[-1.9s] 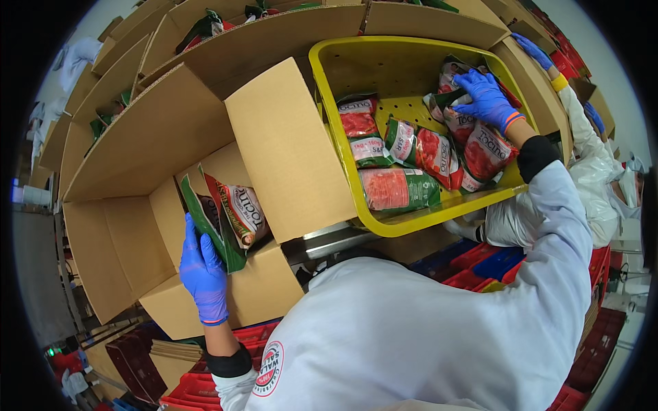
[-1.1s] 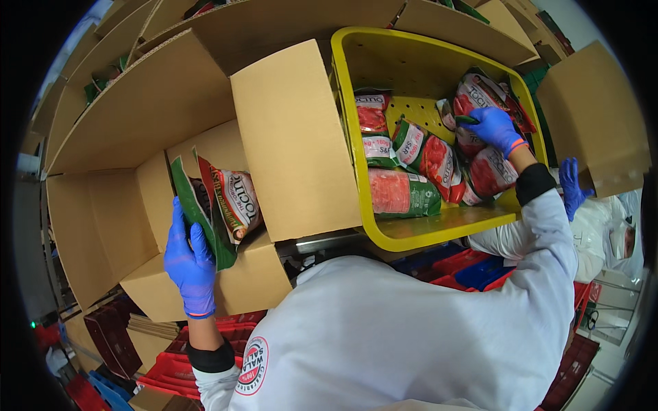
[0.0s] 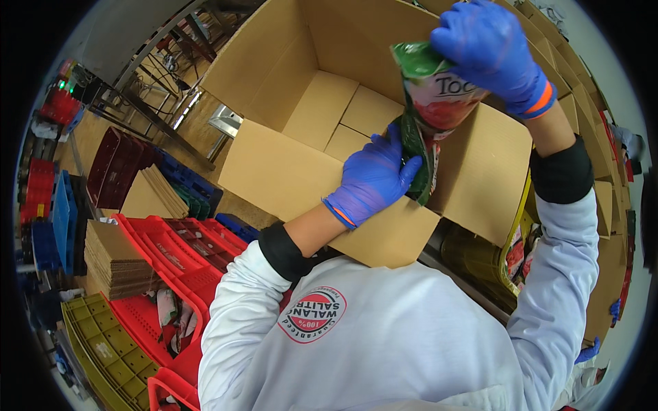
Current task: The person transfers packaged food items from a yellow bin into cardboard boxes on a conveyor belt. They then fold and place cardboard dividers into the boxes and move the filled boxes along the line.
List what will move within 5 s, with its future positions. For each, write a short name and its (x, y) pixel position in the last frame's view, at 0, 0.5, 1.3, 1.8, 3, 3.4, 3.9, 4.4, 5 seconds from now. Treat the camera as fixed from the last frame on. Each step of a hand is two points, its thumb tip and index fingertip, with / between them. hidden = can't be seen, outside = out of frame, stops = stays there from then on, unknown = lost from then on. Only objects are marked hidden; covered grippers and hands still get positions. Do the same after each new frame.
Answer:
red and green tocino pouch: (440, 90) (362, 71) (355, 132) (318, 123) (321, 133) (328, 133) (330, 129) (344, 125) (340, 131)
red and green tocino pouch: (514, 250) (514, 250) (514, 250) (509, 248) (516, 217) (514, 217) (523, 210) (518, 209) (514, 213)
left hand: (414, 161)/(390, 129) (413, 183)/(408, 146) (366, 122)/(358, 128) (323, 119)/(331, 117) (326, 119)/(332, 122) (334, 123)/(340, 124) (331, 123)/(337, 117) (340, 120)/(344, 109) (331, 125)/(342, 110)
right hand: (443, 52)/(456, 49) (364, 32)/(371, 26) (548, 125)/(548, 118) (508, 242)/(516, 231) (527, 224)/(527, 235) (516, 235)/(527, 220) (527, 229)/(531, 227) (538, 231)/(544, 226) (517, 244)/(521, 240)

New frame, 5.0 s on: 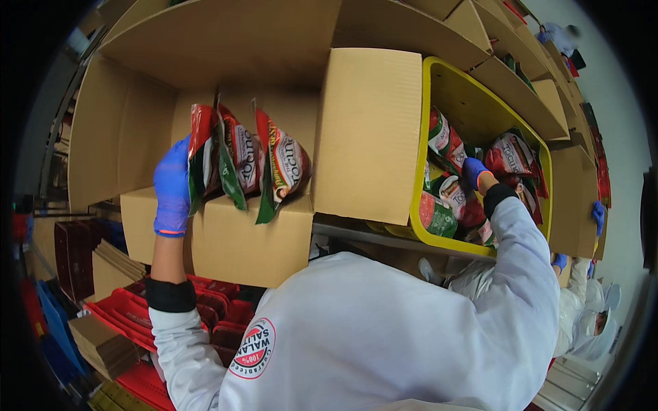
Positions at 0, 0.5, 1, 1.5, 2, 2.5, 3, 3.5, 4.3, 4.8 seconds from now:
red and green tocino pouch: (204, 154) (227, 132) (217, 145) (202, 153) stops
red and green tocino pouch: (447, 144) (545, 89) (172, 93) (212, 140) (175, 152) (185, 156) (196, 140) (193, 138) (188, 147) (188, 147)
red and green tocino pouch: (431, 162) (431, 162) (431, 162) (431, 162) (431, 162) (424, 149) (431, 153) (450, 184) (439, 137) (152, 43)
left hand: (190, 156)/(193, 136) (213, 141)/(208, 134) (212, 186)/(202, 159) (179, 142)/(188, 130) (167, 125)/(174, 133) (176, 169)/(173, 152) (182, 164)/(179, 149) (194, 169)/(181, 155) (158, 162)/(158, 144) unknown
right hand: (463, 175)/(465, 169) (589, 66)/(579, 47) (147, 18)/(143, 28) (127, 97)/(145, 105) (439, 123)/(447, 129) (418, 111)/(409, 114) (419, 104)/(418, 102) (413, 125)/(407, 137) (431, 116)/(437, 115) unknown

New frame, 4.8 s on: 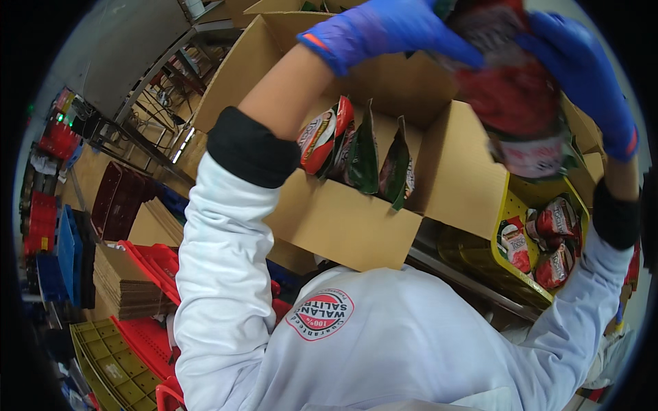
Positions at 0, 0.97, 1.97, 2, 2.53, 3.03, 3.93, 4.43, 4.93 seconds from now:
red and green tocino pouch: (323, 137) (308, 123) stops
red and green tocino pouch: (509, 87) (290, 111) (284, 119) stops
flat cardboard divider: hidden hidden (100, 299) (100, 299) (103, 277) (125, 245) (420, 56) (377, 116) (375, 118)
left hand: (482, 64)/(489, 3) (286, 133)/(277, 125) (104, 310)/(93, 308) (109, 305)/(96, 305) (93, 290)/(91, 292) unknown
right hand: (529, 40)/(519, 24) (316, 92)/(329, 81) (389, 88)/(371, 73) (396, 93)/(379, 76) (454, 131)/(444, 111) (436, 1)/outside (425, 114)/(424, 89) (440, 141)/(441, 115) (424, 149)/(430, 139)

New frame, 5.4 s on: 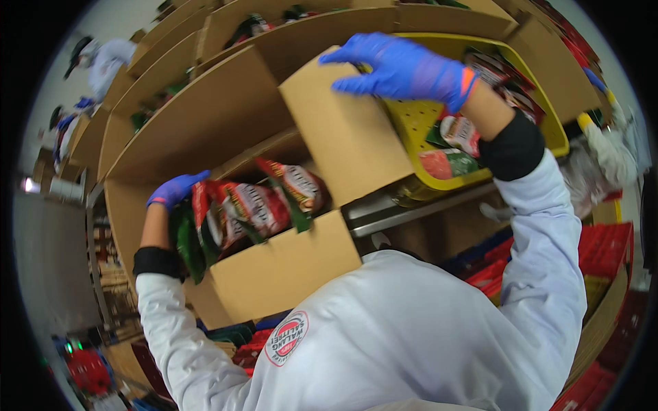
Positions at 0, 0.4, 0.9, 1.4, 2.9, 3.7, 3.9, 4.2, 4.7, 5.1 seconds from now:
red and green tocino pouch: (459, 134) (459, 134) (462, 136) (392, 12) (279, 141) (279, 141) (279, 141) (279, 141) (279, 141) (265, 140)
red and green tocino pouch: (486, 75) (486, 75) (486, 75) hidden (482, 81) (471, 94) (469, 98) (449, 4) (203, 121) (229, 139)
left hand: (203, 175)/(201, 188) (236, 99)/(237, 90) (323, 129)/(315, 113) (409, 63)/(366, 22) (174, 193)/(166, 198) (227, 123)/(225, 115) (260, 95)/(259, 83) (264, 73)/(262, 44) (176, 121)/(199, 122) (205, 153)/(202, 151)
right hand: (345, 91)/(333, 63) (469, 103)/(468, 94) (441, 92)/(440, 106) outside (496, 65)/(500, 60) (466, 82)/(466, 86) (462, 73)/(459, 76) outside (164, 107)/(163, 92) (257, 147)/(256, 116)

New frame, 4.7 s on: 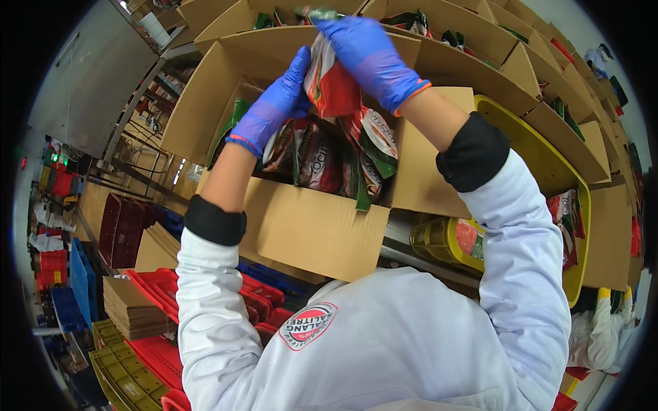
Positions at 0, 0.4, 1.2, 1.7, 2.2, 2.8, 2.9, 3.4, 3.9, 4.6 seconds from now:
red and green tocino pouch: (374, 139) (366, 124) (384, 112) (376, 134) stops
red and green tocino pouch: (331, 72) (330, 100) (327, 103) (326, 105) hidden hidden hidden hidden hidden (346, 116)
red and green tocino pouch: (553, 255) (553, 255) (553, 255) (553, 255) (553, 255) (547, 244) (538, 248) (564, 128) (282, 67) (316, 96)
left hand: (309, 55)/(321, 69) (304, 96)/(300, 92) (275, 123)/(258, 130) (316, 83)/(314, 95) (296, 76)/(302, 90) (283, 98)/(284, 93) (304, 81)/(298, 81) (456, 90)/(456, 69) (298, 97)/(291, 69) (301, 97)/(298, 95)
right hand: (312, 37)/(317, 25) (352, 123)/(366, 100) (381, 95)/(386, 93) (495, 123)/(503, 124) (553, 229)/(554, 225) (537, 214)/(535, 218) (534, 227)/(533, 234) (619, 117)/(609, 86) (273, 51)/(293, 47) (564, 216)/(559, 198)

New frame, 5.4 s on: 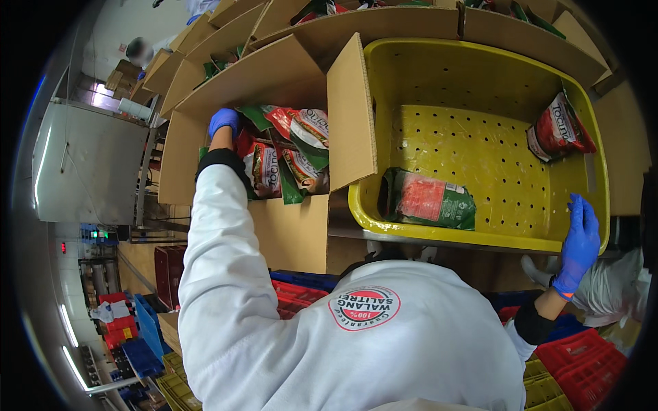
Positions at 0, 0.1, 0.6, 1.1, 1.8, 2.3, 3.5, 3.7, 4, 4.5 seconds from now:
red and green tocino pouch: (432, 200) (432, 200) (432, 200) (432, 200) (431, 202) (431, 185) (480, 135) (424, 35) (137, 112) (240, 117)
left hand: (238, 113)/(233, 115) (242, 114)/(240, 116) (264, 134)/(273, 122) (423, 177)/(428, 161) (382, 210)/(378, 203) (401, 161)/(395, 157) (468, 98)/(474, 99) outside (68, 147)/(79, 128) (245, 109)/(243, 116)
right hand: (577, 208)/(578, 195) (577, 204)/(576, 192) (583, 207)/(583, 191) (576, 201)/(579, 196) (567, 206)/(574, 200) (563, 208)/(570, 200) (567, 209)/(573, 201) (572, 208)/(575, 199) (574, 202)/(573, 194) (579, 205)/(577, 202)

